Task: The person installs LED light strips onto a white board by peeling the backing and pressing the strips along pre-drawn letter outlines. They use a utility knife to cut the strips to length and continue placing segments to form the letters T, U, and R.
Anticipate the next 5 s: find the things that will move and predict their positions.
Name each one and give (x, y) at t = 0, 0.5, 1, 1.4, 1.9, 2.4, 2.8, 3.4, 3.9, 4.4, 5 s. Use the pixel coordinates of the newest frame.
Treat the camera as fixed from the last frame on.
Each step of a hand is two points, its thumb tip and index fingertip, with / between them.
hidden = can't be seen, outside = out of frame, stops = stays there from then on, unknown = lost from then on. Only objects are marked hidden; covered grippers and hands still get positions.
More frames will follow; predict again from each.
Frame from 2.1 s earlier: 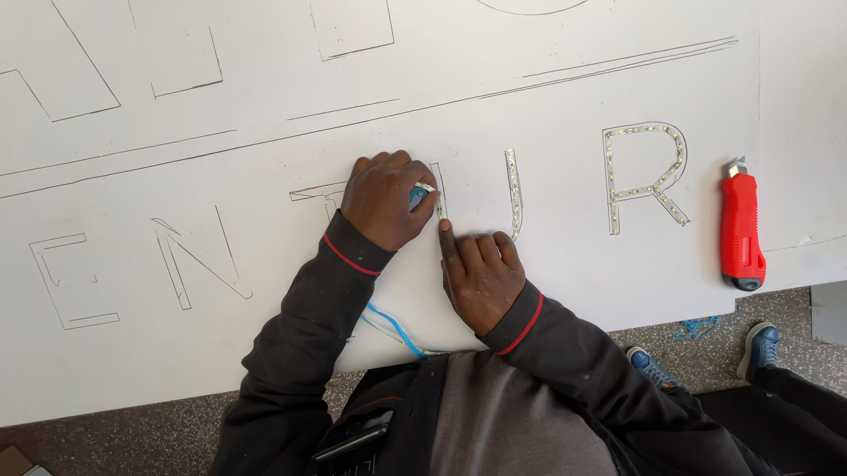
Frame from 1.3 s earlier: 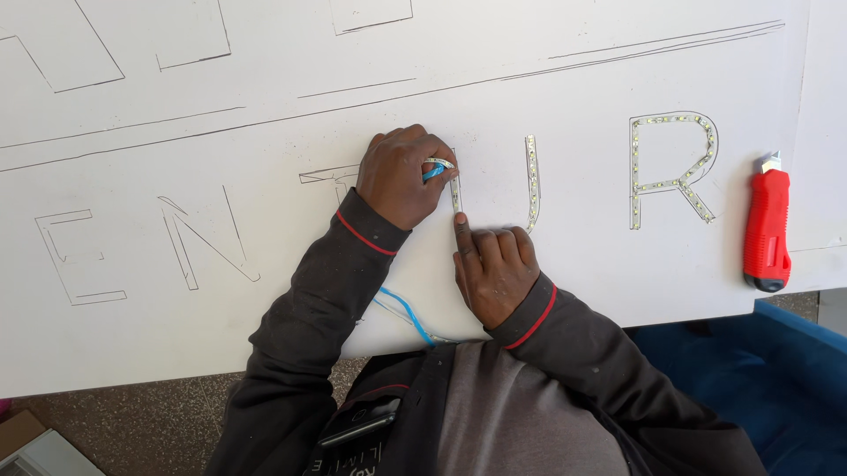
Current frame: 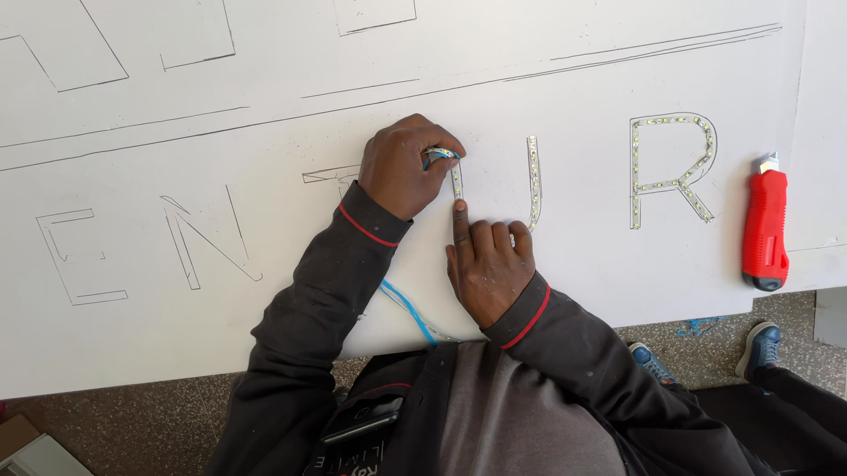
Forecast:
white LED strip with blue backing: (447, 155) (446, 147) (452, 145) (439, 129) (439, 141) (436, 125) (424, 129) (427, 117) (452, 151) (448, 154) (448, 139)
left hand: (449, 158)/(458, 151) (444, 150)/(457, 143) (444, 127)/(454, 122) (416, 49)/(426, 49) (425, 142)/(427, 131) (384, 68)/(410, 82) (402, 127)/(428, 132) (351, 62)/(337, 64) (448, 145)/(454, 128) (403, 131)/(431, 140) (443, 147)/(456, 143)
right hand: (449, 247)/(457, 205) (443, 233)/(452, 188) (444, 234)/(453, 188) (446, 226)/(455, 186) (445, 230)/(455, 187) (447, 232)/(457, 189) stops

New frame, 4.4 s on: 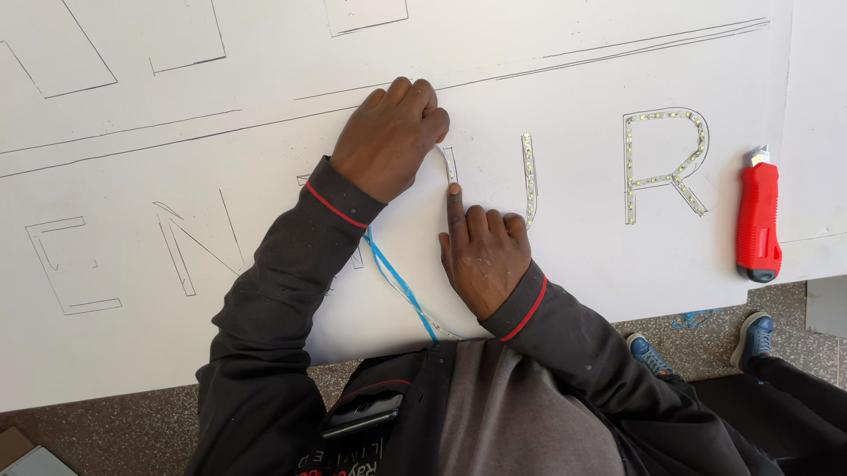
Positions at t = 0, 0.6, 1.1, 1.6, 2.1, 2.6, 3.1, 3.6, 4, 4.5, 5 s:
white LED strip with blue backing: (442, 153) (442, 138) (442, 131) (440, 134) (433, 116) (434, 116) (437, 115) (437, 116) (438, 116) (439, 118) (398, 245)
red utility knife: (758, 217) (758, 217) (758, 217) (758, 217) (758, 217) (751, 220) (767, 161) (516, 140) (500, 138) (496, 143) (497, 146)
left hand: (396, 131)/(425, 139) (437, 146)/(450, 141) (449, 140)/(451, 137) (438, 131)/(442, 130) (438, 121)/(445, 109) (441, 122)/(446, 114) (443, 123)/(446, 115) (433, 122)/(441, 116) (432, 122)/(439, 116) (436, 124)/(439, 117) (411, 135)/(434, 125)
right hand: (445, 230)/(453, 185) (444, 236)/(450, 188) (443, 229)/(451, 185) (444, 230)/(452, 184) (428, 220)/(445, 167) (696, 174)/(748, 155) (753, 166)/(768, 130) (487, 140)/(525, 140) (469, 144)/(506, 138) (463, 149)/(501, 139) (463, 153)/(506, 144)

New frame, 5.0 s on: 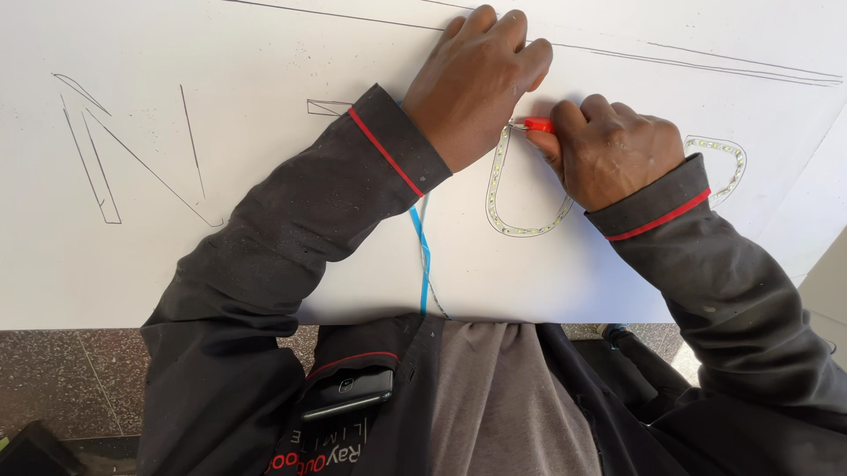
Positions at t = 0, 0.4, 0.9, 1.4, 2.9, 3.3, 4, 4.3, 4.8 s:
white LED strip with blue backing: (425, 218) (431, 217) (433, 182) (439, 175) (414, 177) (473, 276) (331, 359) (243, 295) (350, 271)
red utility knife: (562, 130) (566, 133) (574, 132) (648, 112) stops
left hand: (475, 86)/(517, 87) (481, 89)/(517, 90) (470, 40)/(482, 42) (499, 92)/(498, 44) (493, 62)/(536, 40) (468, 286)/(516, 278) (247, 383)/(234, 385) (142, 350)/(19, 304) (319, 266)/(325, 267)
right hand: (531, 130)/(579, 133) (535, 134)/(582, 139) (542, 132)/(589, 137) (544, 159)/(553, 149) (525, 186)/(548, 151) (493, 277)/(484, 274) (469, 315)/(457, 308) (395, 324)/(388, 294) (418, 296)/(413, 279)

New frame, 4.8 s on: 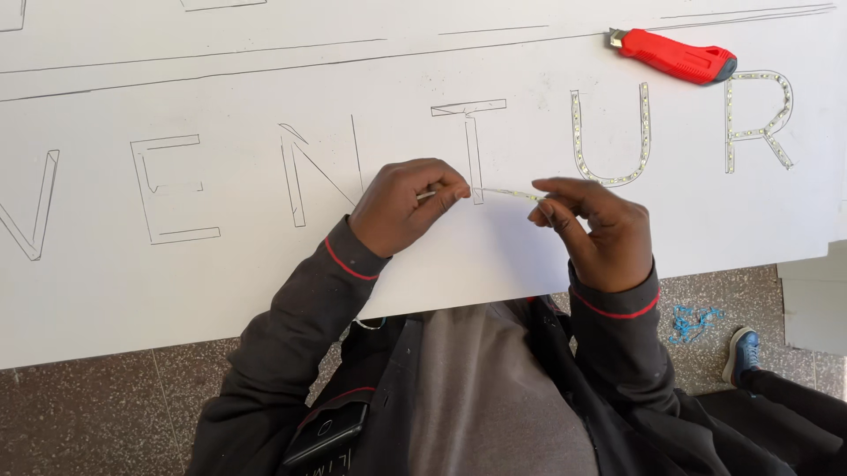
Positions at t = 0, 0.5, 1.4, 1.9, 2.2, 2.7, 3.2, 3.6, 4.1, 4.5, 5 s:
white LED strip with blue backing: (487, 190) (473, 106) (479, 170) (492, 151) (487, 124) (484, 117) (482, 123) (479, 137) (480, 118) (481, 121) (487, 139)
left hand: (465, 188)/(467, 194) (447, 116)/(446, 114) (490, 181)/(473, 128) (425, 174)/(432, 139) (449, 131)/(460, 116) (446, 135)/(467, 101) (444, 141)/(469, 102) (447, 144)/(471, 103) (437, 129)/(461, 96) (438, 138)/(469, 100) (440, 140)/(470, 97)
right hand: (544, 201)/(538, 185) (519, 105)/(521, 97) (485, 137)/(489, 112) (489, 136)/(494, 128) (490, 122)/(498, 125) (488, 115)/(496, 118) (483, 121)/(487, 123) (484, 137)/(481, 134) (486, 117)/(486, 121) (485, 115)/(486, 119) (484, 127)/(483, 119)

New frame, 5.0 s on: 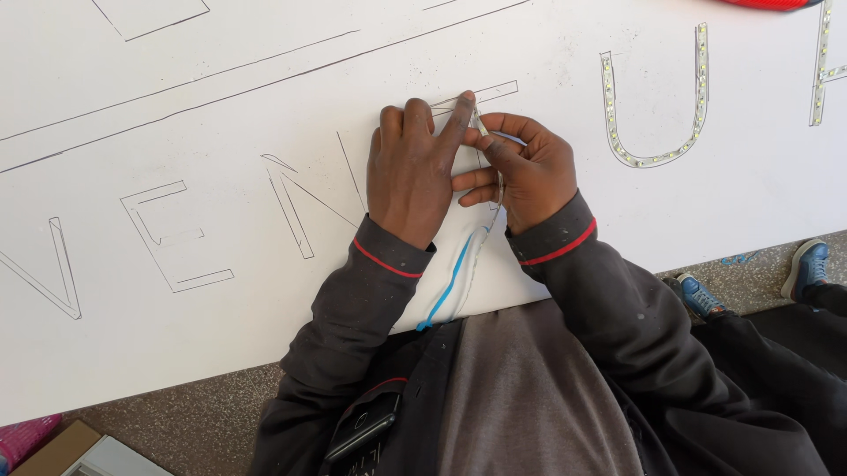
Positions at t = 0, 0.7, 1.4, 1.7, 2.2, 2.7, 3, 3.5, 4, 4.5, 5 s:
white LED strip with blue backing: (490, 145) (486, 168) (490, 180) (494, 197) (495, 204) (498, 223) (500, 227) (501, 227) (500, 223) (500, 202) (500, 214)
left hand: (437, 150)/(464, 99) (434, 136)/(463, 96) (474, 139)/(465, 100) (480, 147)/(466, 101) (497, 189)/(466, 98) (497, 196)/(466, 98) (494, 199)/(469, 97) (499, 209)/(469, 97) (493, 200)/(469, 99) (478, 176)/(466, 99) (474, 176)/(455, 98)
right hand: (483, 137)/(482, 122) (487, 167)/(473, 200) (488, 181)/(481, 220) (493, 201)/(484, 237) (495, 210)/(487, 248) (504, 243)/(488, 265) (504, 254)/(485, 264) (506, 244)/(486, 259) (509, 231)/(497, 237) (506, 211)/(502, 205) (509, 224)/(499, 218)

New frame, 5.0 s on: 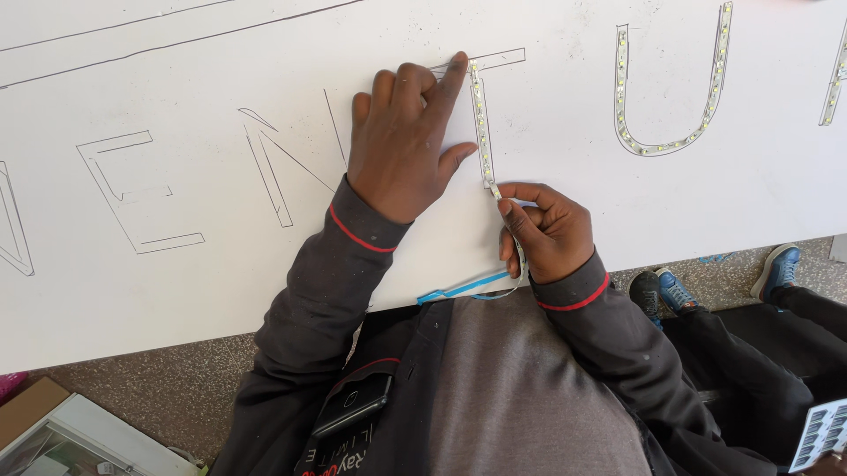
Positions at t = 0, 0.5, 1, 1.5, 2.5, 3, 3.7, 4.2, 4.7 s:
left hand: (471, 149)/(457, 58) (492, 176)/(494, 158) (490, 175)/(487, 166) (482, 176)/(484, 170) (488, 176)/(482, 176) (458, 185)/(477, 158) (456, 190)/(484, 172) (461, 191)/(483, 170) (461, 198)/(490, 176)

